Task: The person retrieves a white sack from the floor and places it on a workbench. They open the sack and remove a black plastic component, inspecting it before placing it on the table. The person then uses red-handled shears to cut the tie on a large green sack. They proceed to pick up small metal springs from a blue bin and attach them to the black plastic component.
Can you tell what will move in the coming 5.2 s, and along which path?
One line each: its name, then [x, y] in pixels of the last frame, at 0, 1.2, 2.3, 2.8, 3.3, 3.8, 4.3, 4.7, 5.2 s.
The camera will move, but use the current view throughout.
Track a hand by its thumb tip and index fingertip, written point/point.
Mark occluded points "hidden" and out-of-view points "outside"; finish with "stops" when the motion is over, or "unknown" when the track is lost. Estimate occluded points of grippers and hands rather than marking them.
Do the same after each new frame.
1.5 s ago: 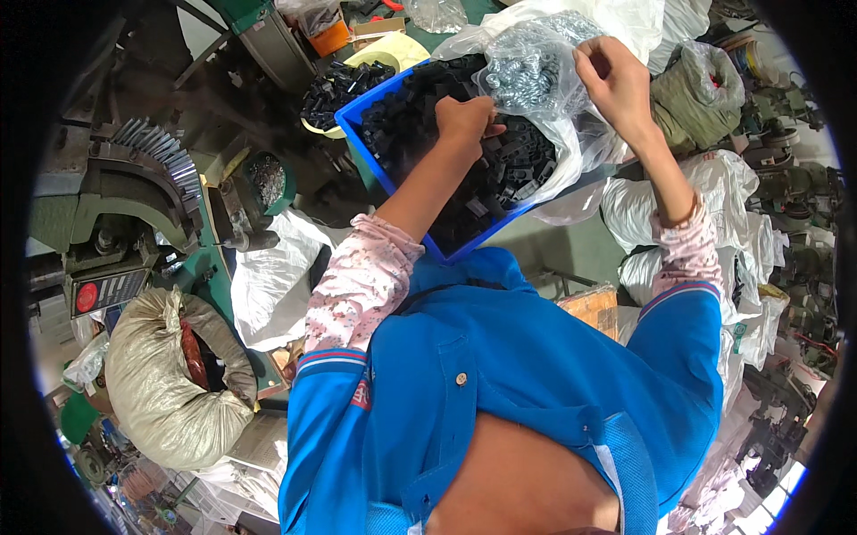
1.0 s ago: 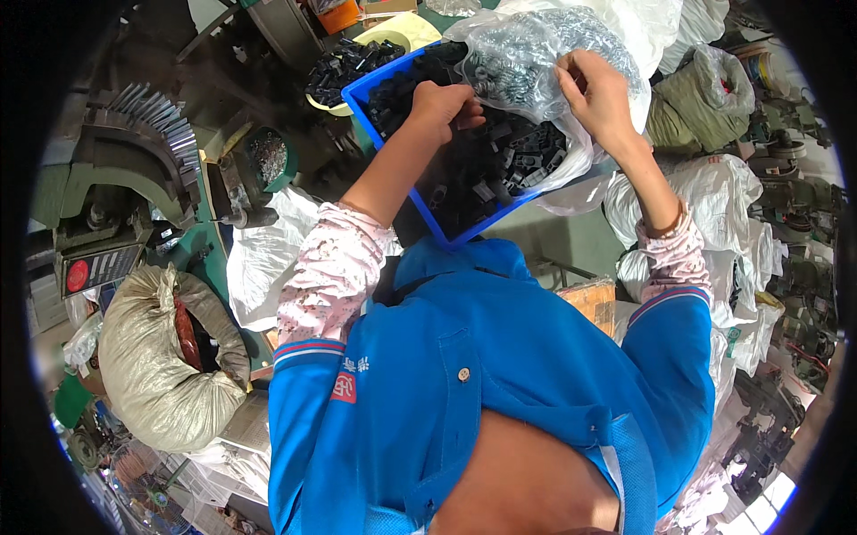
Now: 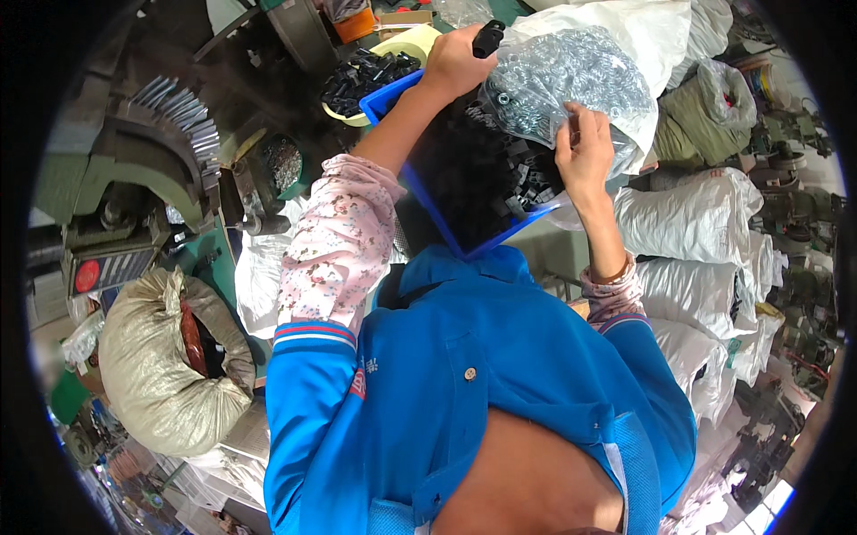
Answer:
long curved black plastic lever: [487, 39] [435, 94] [430, 129] [411, 173] [427, 175] [431, 176] [389, 111] [395, 106] [385, 123]
clear plastic bag of metal springs: [569, 83] [548, 103] stops
small tangled metal springs: hidden hidden [467, 140] [481, 183] [470, 183] [476, 186] [452, 128] [436, 100] hidden
left hand: [500, 49]/[489, 35] [452, 119]/[449, 92] [461, 142]/[461, 136] [439, 170]/[446, 172] [459, 180]/[461, 184] [461, 177]/[459, 189] [414, 119]/[411, 124] [413, 121]/[410, 125] [409, 132]/[406, 128]
right hand: [568, 123]/[570, 106] [491, 125]/[483, 109] [477, 144]/[471, 132] [482, 188]/[476, 177] [483, 183]/[478, 175] [478, 193]/[482, 183] [460, 125]/[460, 112] [440, 108]/[430, 98] [507, 128]/[495, 115]

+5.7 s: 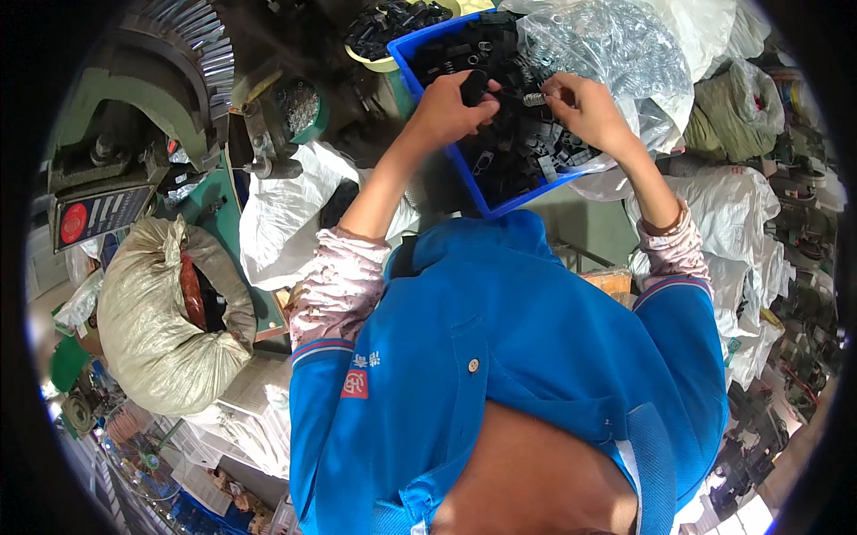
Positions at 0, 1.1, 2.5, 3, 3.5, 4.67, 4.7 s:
long curved black plastic lever: [473, 88] [471, 70] [447, 140] [448, 139] [467, 143] stops
small metal spring: [533, 99] [512, 97] [494, 162] [491, 162] [501, 168] [498, 152] [497, 150]
left hand: [496, 106]/[496, 92] [504, 90]/[505, 89] [479, 155]/[482, 149] [480, 147]/[482, 148] [498, 156]/[495, 150] [493, 153]/[489, 143] [492, 152]/[488, 143]
right hand: [552, 102]/[549, 97] [527, 96]/[526, 98] [515, 178]/[513, 160] [505, 172]/[502, 160] [511, 166]/[505, 166] [507, 152]/[499, 152] [507, 150]/[499, 150]

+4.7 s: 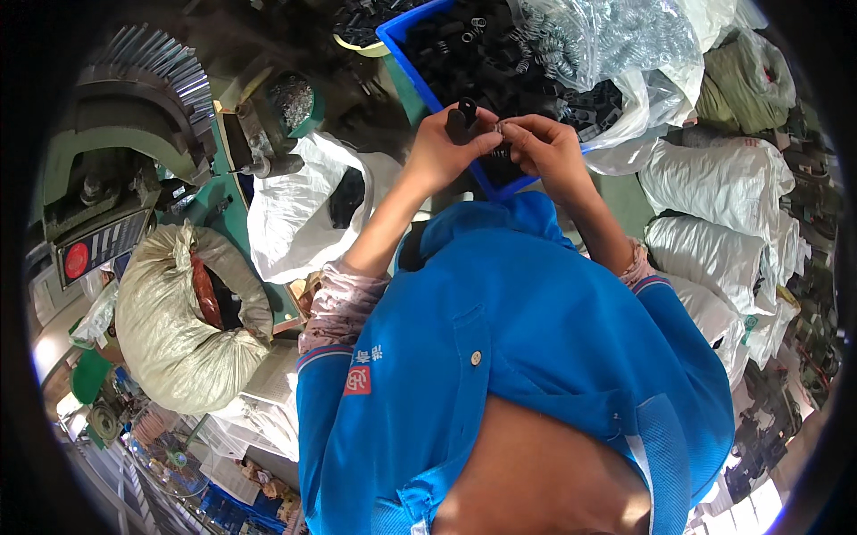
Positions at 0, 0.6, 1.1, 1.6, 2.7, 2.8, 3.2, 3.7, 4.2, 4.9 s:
long curved black plastic lever: [462, 122] [494, 100] [468, 94] [440, 113] [351, 181] [381, 151] [465, 63] [402, 84] [326, 185] [292, 275]
small metal spring: [499, 128] [518, 116] [556, 119] [493, 117] hidden hidden [545, 82] [486, 80] [343, 163] [301, 242]
small black plastic clip: hidden hidden hidden hidden hidden hidden hidden hidden [347, 173] [310, 227]
left hand: [494, 132]/[490, 122] [503, 109]/[495, 93] [502, 113]/[495, 103] [481, 127]/[481, 120] [376, 171]/[378, 170] [405, 149]/[403, 143] [469, 78]/[451, 51] [431, 93]/[431, 75] [357, 182]/[343, 165] [302, 256]/[289, 252]
right hand: [510, 128]/[501, 128] [527, 120]/[526, 101] [557, 122]/[557, 77] [492, 126]/[486, 105] [372, 17]/[363, 19] [438, 12]/[429, 12] [551, 82]/[542, 71] [497, 83]/[486, 69] [355, 157]/[343, 150] [305, 213]/[315, 232]

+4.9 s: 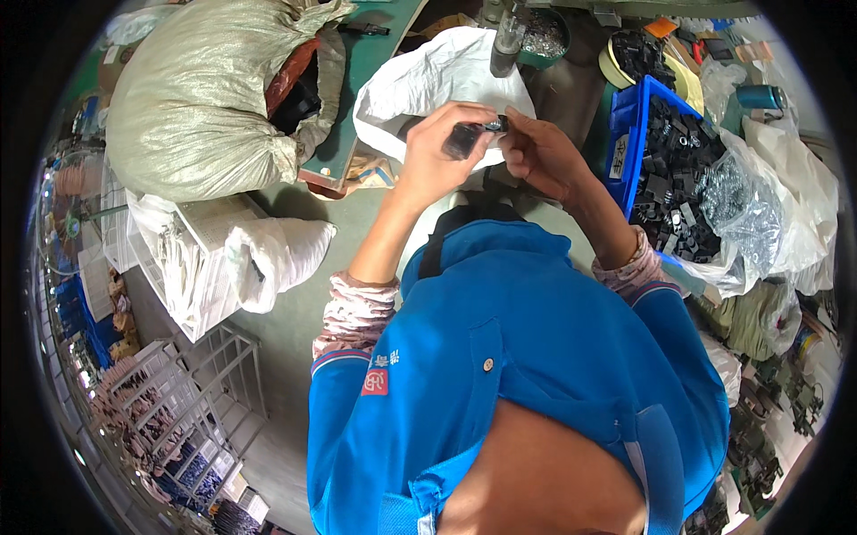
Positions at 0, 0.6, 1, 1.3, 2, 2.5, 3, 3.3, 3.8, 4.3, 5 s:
long curved black plastic lever: [462, 139] [475, 120] [492, 113] [481, 96] [489, 131] [516, 152] [520, 161] [522, 162] [523, 162] [549, 136] [406, 110]
small metal spring: [493, 126] [508, 115] hidden hidden hidden hidden hidden hidden hidden hidden hidden
small black plastic clip: [502, 124] [524, 118] [538, 117] [533, 105] [556, 84] [557, 100] [559, 110] [554, 115] [551, 127] [573, 129] hidden
left hand: [491, 136]/[490, 121] [498, 120]/[500, 108] [515, 117]/[516, 107] [511, 100]/[508, 95] [509, 107]/[518, 103] [532, 128]/[541, 119] [541, 139]/[545, 126] [544, 138]/[548, 126] [547, 141]/[548, 135] [561, 140]/[542, 138] [411, 90]/[400, 109]
right hand: [515, 112]/[499, 132] [546, 119]/[532, 117] [558, 121]/[546, 118] [552, 107]/[539, 101] [579, 78]/[564, 71] [574, 92]/[562, 86] [573, 103]/[564, 100] [568, 108]/[559, 106] [560, 127]/[560, 122] [583, 141]/[576, 126] [646, 45]/[649, 39]

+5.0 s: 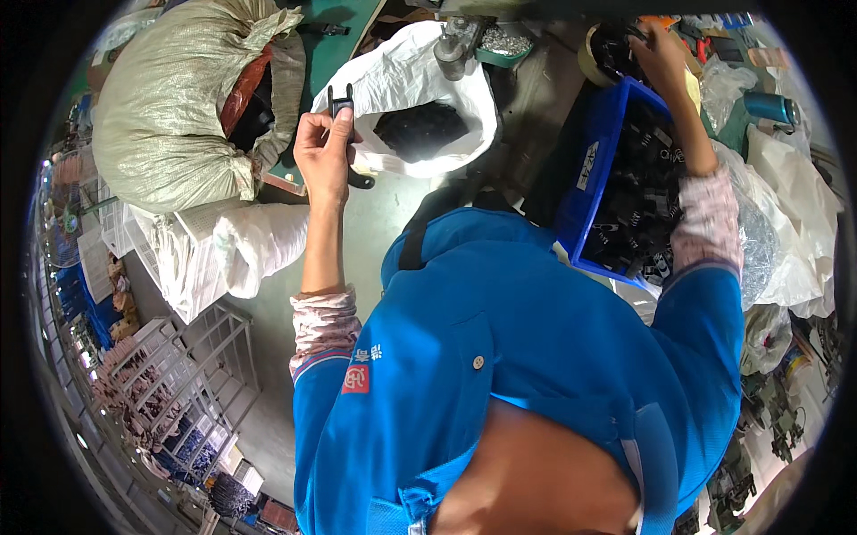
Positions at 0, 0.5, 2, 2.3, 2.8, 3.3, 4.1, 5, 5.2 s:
long curved black plastic lever: [343, 131] [418, 109] [435, 36] [436, 36] [433, 37] [433, 36] [432, 39] [389, 123] [378, 144]
small black plastic clip: hidden [503, 96] [486, 46] [477, 42] [477, 43] [478, 38] [473, 41] [424, 101] [405, 115]
left hand: [347, 110]/[338, 130] [436, 119]/[415, 120] [434, 51]/[417, 31] [433, 51]/[415, 34] [422, 54]/[419, 36] [421, 52]/[422, 37] [416, 56]/[417, 36] [394, 129]/[388, 122] [380, 141]/[378, 147]
right hand: [635, 39]/[640, 33] [515, 110]/[511, 85] [485, 51]/[485, 39] [486, 51]/[486, 39] [486, 49]/[484, 37] [489, 42]/[487, 44] [484, 46]/[483, 43] [422, 73]/[437, 93] [394, 82]/[413, 111]

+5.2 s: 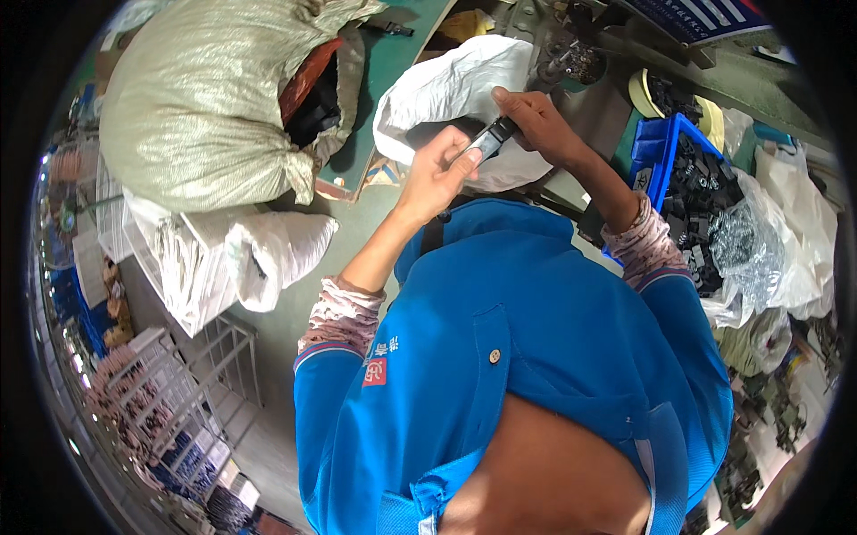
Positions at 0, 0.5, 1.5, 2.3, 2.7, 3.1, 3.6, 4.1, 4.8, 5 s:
long curved black plastic lever: [471, 154] [472, 190] [472, 196] [493, 221] [493, 176] [513, 208] [528, 209] [544, 209] [437, 147] [421, 125]
small black plastic clip: [503, 128] [494, 154] [511, 166] [527, 207] [514, 164] [543, 178] [559, 178] [572, 174] [471, 131] [455, 98]
left hand: [477, 151]/[470, 157] [476, 176]/[473, 186] [454, 178]/[484, 184] [505, 216]/[494, 227] [504, 185]/[490, 179] [529, 210]/[508, 217] [539, 206]/[524, 216] [551, 204]/[538, 203] [449, 141]/[436, 145] [428, 134]/[418, 132]
right hand: [499, 93]/[509, 125] [481, 119]/[505, 147] [494, 145]/[517, 186] [537, 206]/[546, 219] [518, 172]/[535, 170] [543, 165]/[555, 179] [550, 138]/[568, 176] [568, 130]/[568, 187] [466, 126]/[482, 141] [448, 76]/[458, 85]

